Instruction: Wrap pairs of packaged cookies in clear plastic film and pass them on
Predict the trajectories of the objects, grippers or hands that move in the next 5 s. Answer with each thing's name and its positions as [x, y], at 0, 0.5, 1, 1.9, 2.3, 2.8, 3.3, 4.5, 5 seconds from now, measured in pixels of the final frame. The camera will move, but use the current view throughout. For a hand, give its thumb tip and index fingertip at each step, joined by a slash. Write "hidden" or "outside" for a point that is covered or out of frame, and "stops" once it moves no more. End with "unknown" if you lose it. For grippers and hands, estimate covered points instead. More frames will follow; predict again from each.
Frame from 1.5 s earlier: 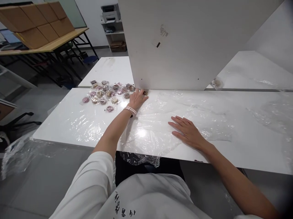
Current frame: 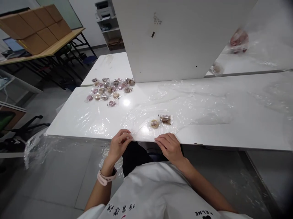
clear plastic film sheet: [169, 116] [181, 107] [181, 108] [178, 110] [175, 110] [185, 112] [172, 108] [161, 108] [242, 74]
pair of packaged cookies, tan and brown: [160, 122] [167, 109] [166, 112] [165, 114] [165, 112] [169, 117] [171, 115] [161, 110] [244, 78]
left hand: [132, 137]/[132, 138] [159, 99]/[160, 100] [161, 117]/[161, 102] [162, 109]/[156, 109] [146, 113]/[143, 111] [165, 112]/[172, 106] [166, 115]/[171, 113] [159, 104]/[160, 104] [155, 102]/[159, 101]
right hand: [158, 140]/[155, 141] [173, 109]/[174, 107] [169, 116]/[167, 107] [169, 110]/[170, 111] [167, 118]/[166, 112] [185, 121]/[184, 115] [170, 106]/[168, 108] [161, 117]/[158, 107] [229, 81]/[242, 67]

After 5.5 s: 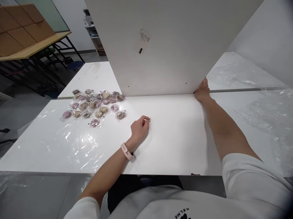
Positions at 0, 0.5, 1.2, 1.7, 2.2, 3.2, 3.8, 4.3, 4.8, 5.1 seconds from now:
pair of packaged cookies, tan and brown: [216, 95] [203, 89] stops
clear plastic film sheet: [270, 119] [270, 119] [158, 131] [156, 136] [161, 135] [173, 142] [162, 145] [163, 135] [163, 135] [161, 131]
pair of packaged cookies, brown and pink: [118, 112] [118, 112] [118, 112] [121, 111] [128, 110] [141, 127] [119, 138] [166, 154] [167, 161] [162, 161]
left hand: [146, 123]/[150, 122] [146, 123]/[150, 122] [148, 167]/[151, 149] [129, 115]/[124, 107] [131, 120]/[131, 104] [141, 134]/[143, 124] [120, 144]/[120, 132] [172, 163]/[170, 141] [164, 164]/[172, 151] [161, 167]/[167, 153]
right hand: [195, 87]/[202, 81] [218, 113]/[220, 113] [187, 130]/[184, 125] [162, 141]/[157, 134] [167, 137]/[162, 132] outside [193, 121]/[191, 112] [204, 175]/[204, 179] [205, 218]/outside [161, 152]/[151, 145]

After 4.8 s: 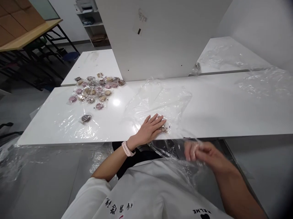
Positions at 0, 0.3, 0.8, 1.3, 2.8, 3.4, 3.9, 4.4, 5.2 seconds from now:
clear plastic film sheet: [160, 113] [159, 108] [157, 106] [161, 103] [162, 104] [165, 105] [169, 106] [155, 102] [155, 106]
pair of packaged cookies, brown and pink: [164, 128] [159, 127] [156, 126] [151, 117] [152, 110] [152, 111] [156, 113] [152, 113] [155, 109]
left hand: [161, 131]/[168, 120] [159, 131]/[164, 121] [157, 138]/[156, 126] [145, 110]/[142, 117] [139, 106]/[136, 102] [146, 105]/[146, 104] [153, 116]/[156, 110] [152, 115]/[154, 115] [152, 100]/[150, 102]
right hand: [189, 151]/[188, 161] [159, 117]/[150, 117] [160, 130]/[151, 120] [162, 122]/[160, 115] [159, 107]/[159, 109] [159, 113]/[151, 112] [183, 121]/[187, 120] [149, 118]/[145, 108] [154, 112]/[155, 106]

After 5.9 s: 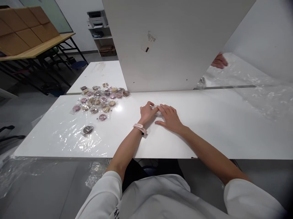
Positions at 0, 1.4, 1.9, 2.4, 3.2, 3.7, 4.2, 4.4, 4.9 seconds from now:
clear plastic film sheet: [159, 112] hidden [199, 86] [199, 86] [199, 86] hidden hidden hidden hidden
pair of packaged cookies, brown and pink: [159, 113] hidden [199, 86] [199, 86] [199, 86] hidden hidden hidden hidden
clear plastic film sheet: hidden hidden [270, 106] [270, 106] [161, 137] [158, 132] [165, 122] [166, 120] [186, 120]
pair of packaged cookies, purple and yellow: hidden hidden hidden [104, 114] [104, 114] [109, 113] [113, 111] [115, 105] [116, 106]
left hand: [158, 107]/[155, 107] [152, 105]/[154, 106] [151, 105]/[154, 106] [151, 108]/[154, 108] [136, 108]/[140, 110] [115, 111]/[112, 108] [122, 117]/[117, 109] [120, 110]/[118, 105] [118, 110]/[117, 109]

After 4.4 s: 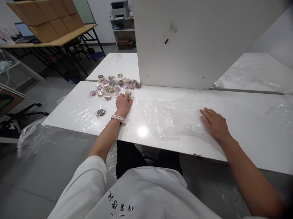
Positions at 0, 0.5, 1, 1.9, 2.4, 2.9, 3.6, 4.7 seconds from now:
clear plastic film sheet: [174, 117] [195, 118] [194, 118] [168, 131] [164, 133] [166, 120] [169, 116] [170, 113]
pair of packaged cookies, purple and yellow: [127, 94] [128, 95] [150, 91] [150, 108] [147, 95] [169, 125] [168, 125] [170, 119]
left hand: [131, 100]/[129, 95] [129, 99]/[128, 98] [153, 93]/[151, 100] [152, 111]/[148, 113] [149, 98]/[147, 98] [168, 135]/[171, 117] [149, 114]/[147, 115] [158, 112]/[158, 114]
right hand: [204, 117]/[200, 111] [178, 124]/[179, 122] [168, 130]/[167, 132] [191, 111]/[193, 105] [169, 105]/[166, 100] [172, 97]/[171, 92] [174, 136]/[172, 137] [180, 121]/[179, 120]

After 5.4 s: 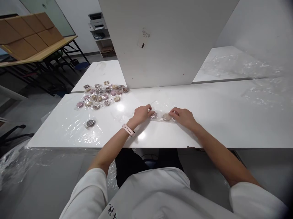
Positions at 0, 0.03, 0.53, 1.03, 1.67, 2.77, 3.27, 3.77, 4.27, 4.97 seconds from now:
clear plastic film sheet: [160, 113] [160, 112] [153, 112] [152, 112] [174, 115] [163, 109] [160, 107] [165, 105] [210, 79] [197, 81]
pair of packaged cookies, purple and yellow: [160, 116] [160, 115] [159, 115] [160, 115] [167, 116] [163, 111] [160, 107] [165, 106] [209, 82] [197, 81]
left hand: [154, 111]/[151, 111] [153, 110]/[151, 110] [125, 119]/[111, 112] [107, 113]/[106, 111] [166, 123]/[170, 119] [159, 111]/[160, 109] [156, 102]/[154, 100] [167, 104]/[164, 103] [167, 109]/[169, 106] [165, 111]/[169, 108]
right hand: [170, 112]/[170, 115] [170, 112]/[171, 115] [173, 117]/[175, 108] [171, 120]/[167, 115] [171, 119]/[168, 111] [167, 113]/[165, 109] [164, 109]/[163, 108] [167, 105]/[168, 105] [210, 77]/[201, 79] [219, 105]/[217, 103]

